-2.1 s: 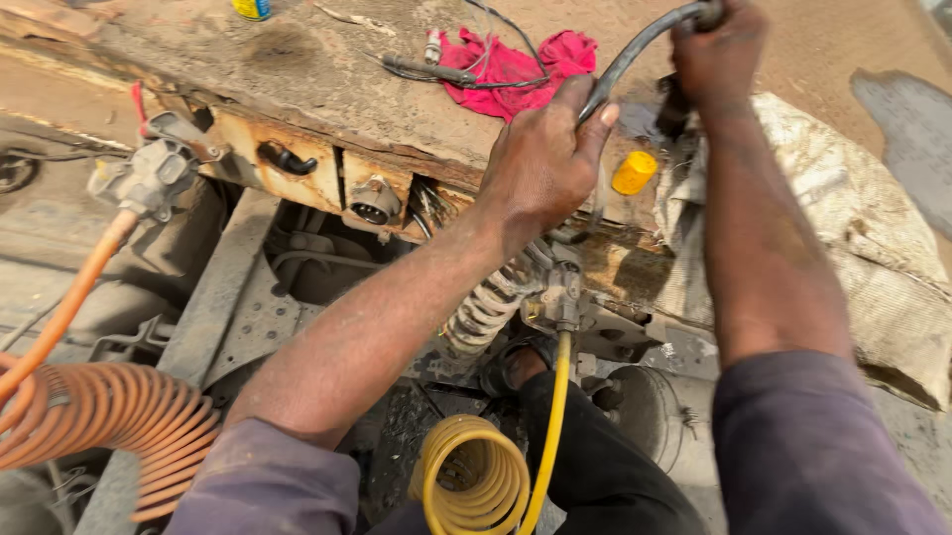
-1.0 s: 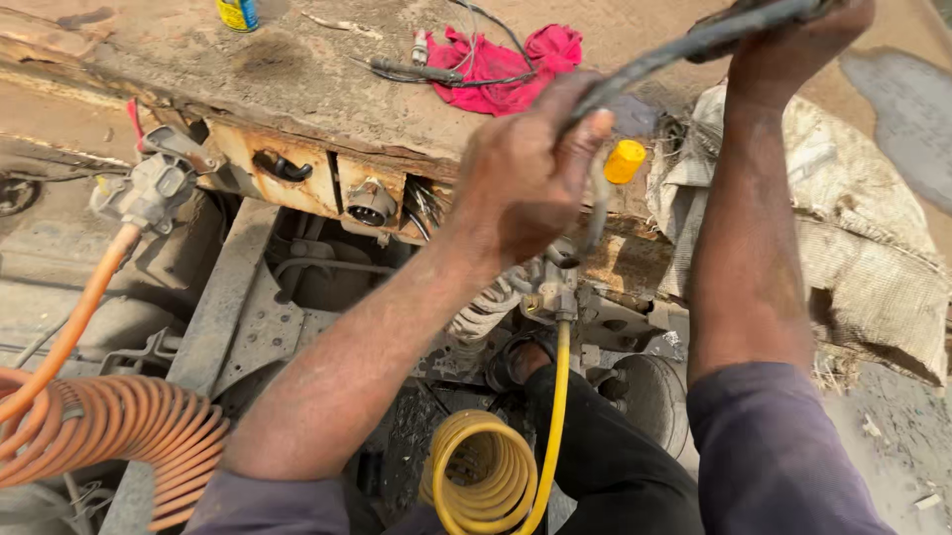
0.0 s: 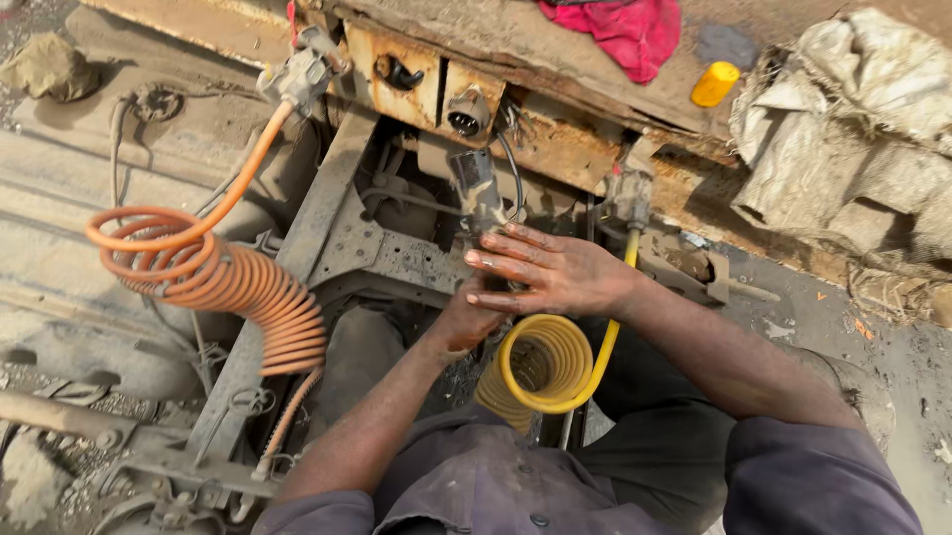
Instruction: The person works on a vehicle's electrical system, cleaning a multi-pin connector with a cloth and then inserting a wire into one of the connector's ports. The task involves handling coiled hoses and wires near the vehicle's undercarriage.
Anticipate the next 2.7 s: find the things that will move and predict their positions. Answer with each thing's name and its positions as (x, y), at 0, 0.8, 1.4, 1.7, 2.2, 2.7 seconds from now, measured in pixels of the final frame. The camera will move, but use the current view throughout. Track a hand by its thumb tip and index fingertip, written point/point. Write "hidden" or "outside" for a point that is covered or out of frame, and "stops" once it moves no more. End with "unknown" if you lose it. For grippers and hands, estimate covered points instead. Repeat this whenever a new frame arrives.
black seven-pin plug on grey coiled cable: (478, 193) (436, 270) (513, 308) (509, 322) (503, 345) (515, 375)
pinkish-red cloth: (625, 25) hidden hidden (437, 342) (535, 291) (655, 352)
left hand: (512, 293)/(520, 270) (482, 301)/(478, 283) (499, 321)/(507, 293) (501, 367)/(502, 332) (510, 395)/(492, 350) (516, 403)/(511, 348)
right hand: (521, 283)/(486, 292) (612, 59)/(650, 24) (576, 234)/(567, 154) (480, 361)/(473, 328) (545, 285)/(553, 260) (667, 346)/(666, 309)

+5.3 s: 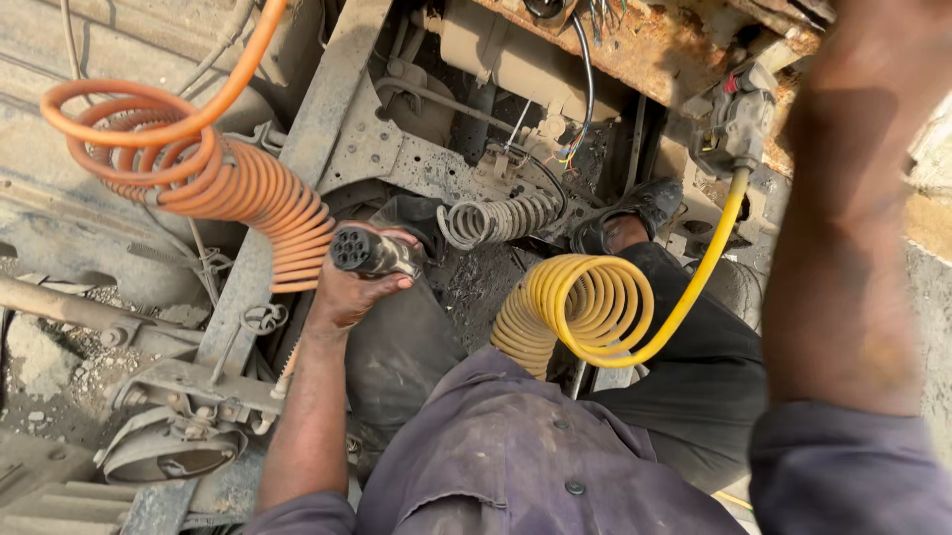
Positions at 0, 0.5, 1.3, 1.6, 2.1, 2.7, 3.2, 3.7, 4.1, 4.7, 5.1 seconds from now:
black seven-pin plug on grey coiled cable: (361, 251) (488, 290) (482, 255) (520, 189) (479, 221) (543, 174) (589, 218) (595, 217) (590, 220) (587, 223) (596, 204)
test light probe with grey wire: hidden (574, 159) (644, 99) (511, 134) (488, 184) (534, 138) (494, 182) (552, 244) (558, 253) (569, 254) (561, 248)
left hand: (411, 287)/(388, 241) (512, 321)/(502, 268) (516, 294)/(502, 242) (547, 262)/(548, 182) (528, 265)/(509, 209) (579, 225)/(546, 153) (516, 215)/(515, 187) (548, 253)/(554, 233) (554, 256)/(557, 239) (568, 248)/(574, 246) (549, 212)/(545, 180)

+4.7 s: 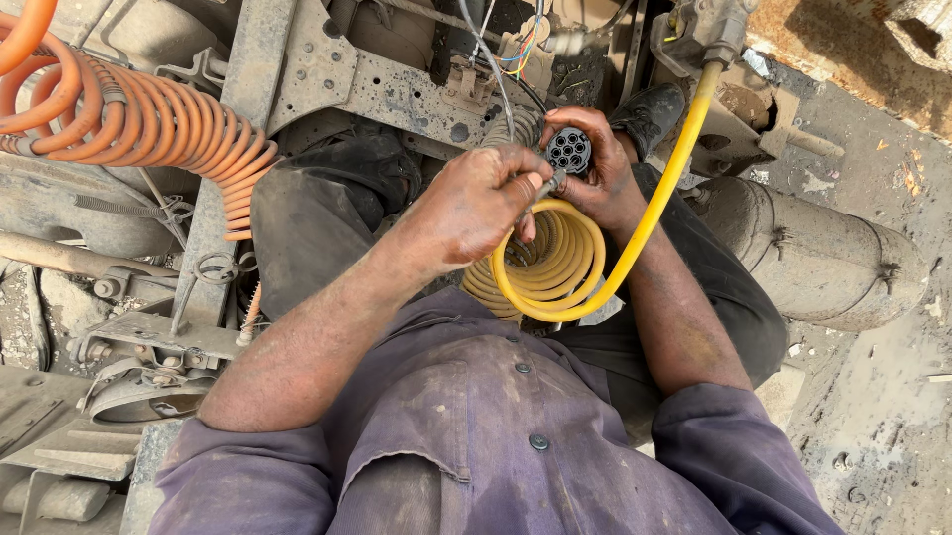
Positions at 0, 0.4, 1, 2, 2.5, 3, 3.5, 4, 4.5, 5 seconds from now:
black seven-pin plug on grey coiled cable: (567, 150) (575, 125) (581, 149) (571, 149) (585, 156) (586, 159) (573, 158) (577, 145) (561, 143) (556, 148)
test light probe with grey wire: (541, 190) (533, 182) (537, 245) (542, 262) (552, 269) (552, 275) (548, 272) (564, 258) (545, 256) (543, 265)
left hand: (539, 183)/(549, 180) (515, 138)/(510, 96) (439, 81)/(478, 41) (568, 118)/(559, 95) (578, 127)/(584, 108) (592, 125)/(585, 107) (559, 155)/(556, 137) (577, 128)/(573, 109) (553, 111)/(535, 89) (573, 108)/(554, 89)
right hand: (537, 181)/(553, 117) (556, 160)/(558, 149) (553, 191)/(566, 188) (541, 192)/(559, 188) (548, 194)/(562, 191) (548, 205)/(562, 199) (538, 198)/(556, 192) (551, 176)/(569, 175) (531, 183)/(553, 180) (530, 191)/(548, 186)

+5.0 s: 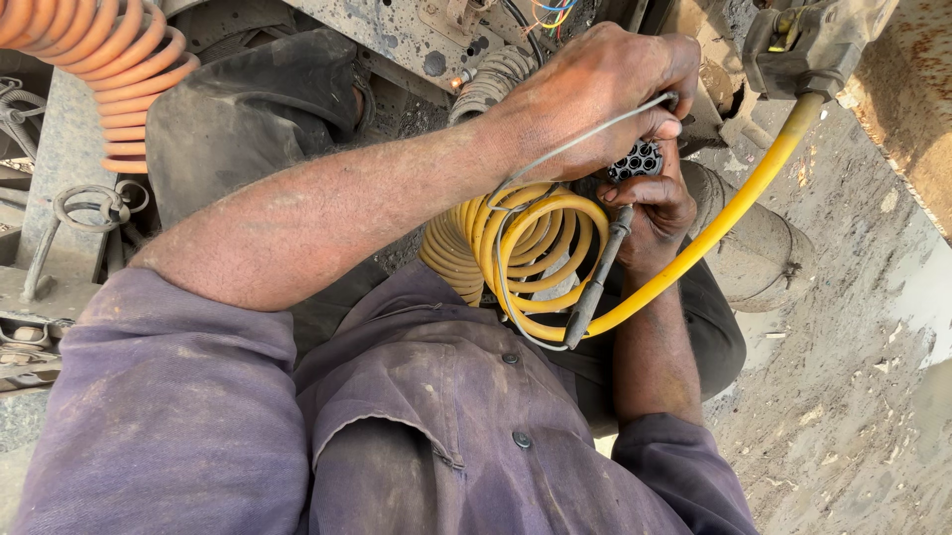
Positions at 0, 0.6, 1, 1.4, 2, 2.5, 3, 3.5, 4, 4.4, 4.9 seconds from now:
left hand: (683, 126)/(672, 101) (677, 116)/(667, 98) (674, 119)/(668, 98) (676, 121)/(669, 97) (671, 119)/(666, 96) (672, 125)/(660, 108) (654, 153)/(632, 129) (660, 141)/(650, 109) (656, 145)/(648, 112) (650, 145)/(640, 117) (650, 133)/(636, 116)

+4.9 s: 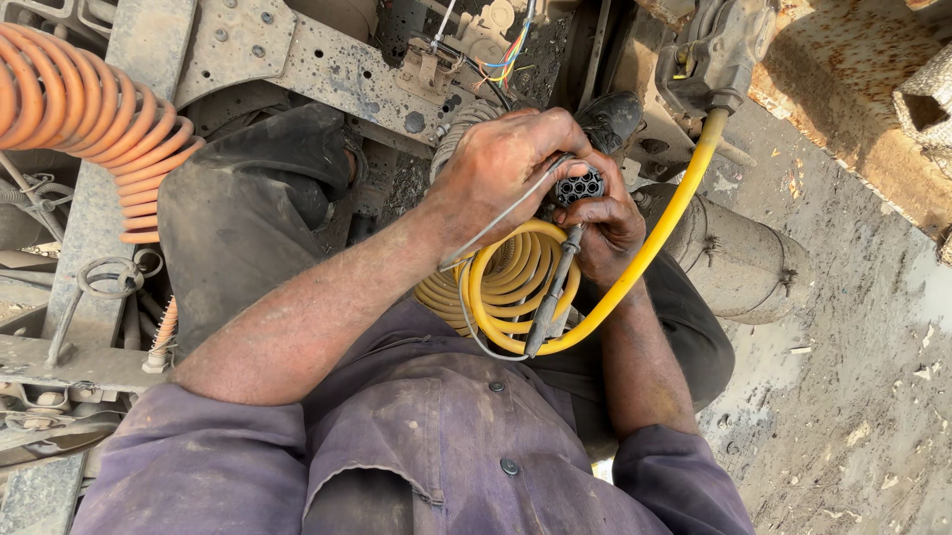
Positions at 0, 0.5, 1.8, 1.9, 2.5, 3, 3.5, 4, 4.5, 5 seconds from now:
black seven-pin plug on grey coiled cable: (579, 186) (571, 190) (582, 193) (584, 191) (579, 182) (575, 172) (547, 192) (563, 198) (565, 207) (567, 200)
test light probe with grey wire: (552, 293) (545, 294) (561, 304) (568, 296) (573, 265) (568, 255) (522, 294) (536, 302) (540, 308) (538, 298)
left hand: (586, 168)/(573, 154) (599, 162)/(589, 144) (617, 175)/(607, 146) (609, 165)/(605, 138) (604, 147)/(603, 122) (602, 142)/(599, 118) (564, 163)/(564, 150) (587, 169)/(583, 154) stops
right hand: (550, 219)/(565, 216) (547, 224)/(559, 223) (569, 226)/(571, 225) (574, 216)/(577, 215) (572, 209)/(573, 207) (572, 205)/(574, 205) (538, 219)/(539, 224) (558, 225)/(553, 229) (559, 228)/(554, 233) (546, 229)/(552, 232)

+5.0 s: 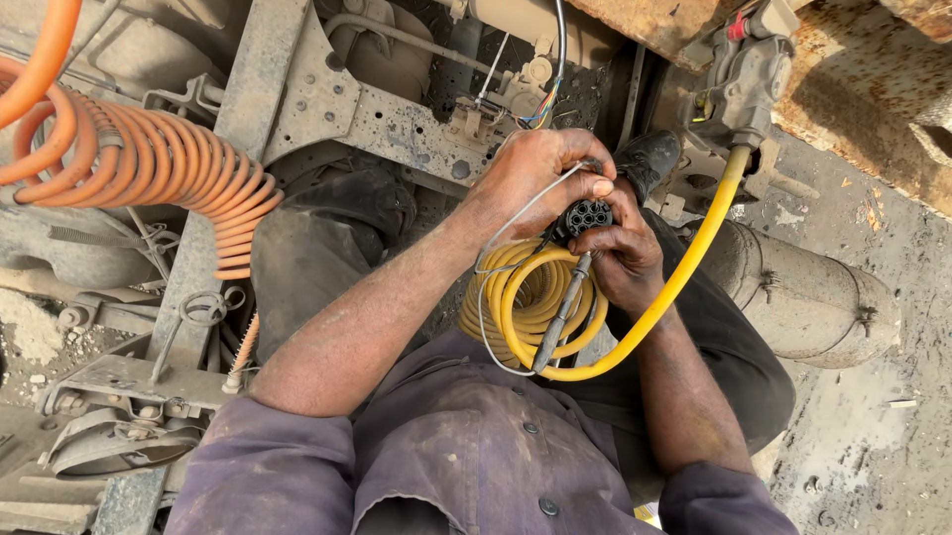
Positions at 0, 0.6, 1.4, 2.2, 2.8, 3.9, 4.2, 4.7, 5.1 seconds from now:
black seven-pin plug on grey coiled cable: (588, 217) (588, 218) (586, 216) (590, 215) (603, 212) (605, 207) (610, 203) (613, 203) (589, 197)
test light probe with grey wire: (562, 312) (562, 316) (562, 313) (565, 312) (594, 305) (599, 296) (605, 292) (612, 287) (572, 304)
left hand: (606, 188)/(606, 172) (606, 189)/(606, 175) (607, 188)/(604, 171) (609, 187)/(608, 173) (621, 186)/(621, 164) (625, 177)/(626, 155) (627, 175)/(628, 154) (634, 171)/(635, 149) (611, 175)/(616, 158)
right hand: (569, 246)/(574, 248) (568, 244)/(574, 249) (567, 245)/(575, 247) (575, 247)/(580, 249) (591, 244)/(593, 240) (595, 235)/(600, 233) (599, 235)/(605, 230) (606, 234)/(609, 233) (596, 232)/(591, 229)

